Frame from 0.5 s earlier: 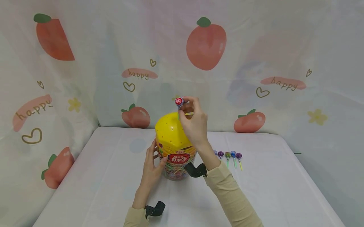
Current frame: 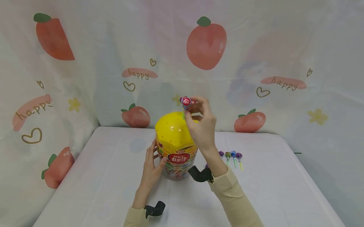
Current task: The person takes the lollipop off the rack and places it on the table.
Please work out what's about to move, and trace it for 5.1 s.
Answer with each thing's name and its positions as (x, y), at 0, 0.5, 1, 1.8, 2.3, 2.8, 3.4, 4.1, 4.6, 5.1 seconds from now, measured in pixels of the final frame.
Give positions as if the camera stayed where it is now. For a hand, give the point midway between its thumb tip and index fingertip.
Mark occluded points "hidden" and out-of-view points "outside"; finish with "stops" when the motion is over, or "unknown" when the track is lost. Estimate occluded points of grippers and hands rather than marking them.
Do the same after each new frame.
blue lollipop with green stick: (186, 103) (197, 119) (206, 136) (218, 149) (225, 160) (223, 167) stops
right hand: (194, 105) (205, 121) (213, 138) (225, 152) (230, 159) (231, 169) (231, 172) (232, 163) (228, 143) (222, 127)

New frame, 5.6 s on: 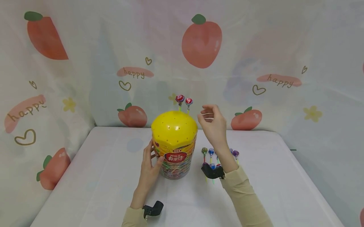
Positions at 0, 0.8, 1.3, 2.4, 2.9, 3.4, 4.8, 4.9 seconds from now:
blue lollipop with yellow stick: (189, 102) (189, 102) (189, 102) (206, 109) (216, 130) (219, 145) (228, 168) (228, 168)
right hand: (207, 111) (195, 102) (193, 103) (210, 109) (219, 130) (223, 146) (235, 169) (234, 169)

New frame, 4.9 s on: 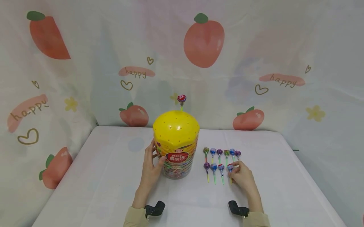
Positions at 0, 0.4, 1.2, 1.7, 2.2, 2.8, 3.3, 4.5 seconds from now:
purple lollipop with yellow stick: (182, 99) (182, 99) (182, 99) (182, 99) (182, 99) (182, 99) (182, 99) (195, 99)
right hand: (236, 169) (235, 169) (237, 160) (226, 139) (212, 120) (196, 104) (189, 100) (202, 99)

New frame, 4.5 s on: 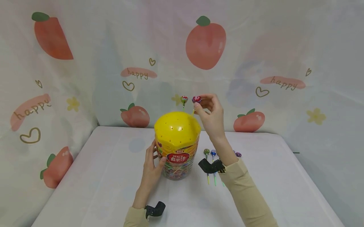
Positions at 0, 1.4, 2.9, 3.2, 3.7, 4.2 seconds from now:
purple lollipop with yellow stick: (196, 100) (216, 146) (240, 167) (238, 168) stops
right hand: (203, 100) (222, 145) (246, 166) (245, 168) stops

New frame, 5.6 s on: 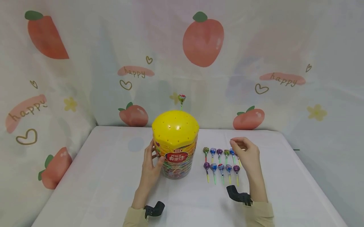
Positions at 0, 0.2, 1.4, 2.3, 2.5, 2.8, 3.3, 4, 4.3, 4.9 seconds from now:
green lollipop: (181, 98) (181, 98) (181, 98) (182, 98) (182, 98) (182, 98) (182, 96) (191, 94) (198, 98) (211, 110)
right hand: (237, 140) (232, 134) (202, 105) (189, 98) (188, 99) (187, 99) (188, 97) (197, 95) (203, 97) (217, 110)

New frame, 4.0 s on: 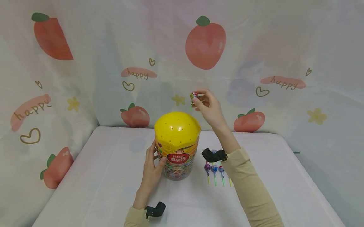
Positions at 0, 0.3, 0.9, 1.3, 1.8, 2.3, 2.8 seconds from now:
green lollipop: (193, 96) (200, 99) (213, 111) (220, 124) (223, 144) (229, 154) (237, 161)
right hand: (199, 96) (205, 99) (219, 111) (226, 124) (230, 143) (234, 152) (244, 158)

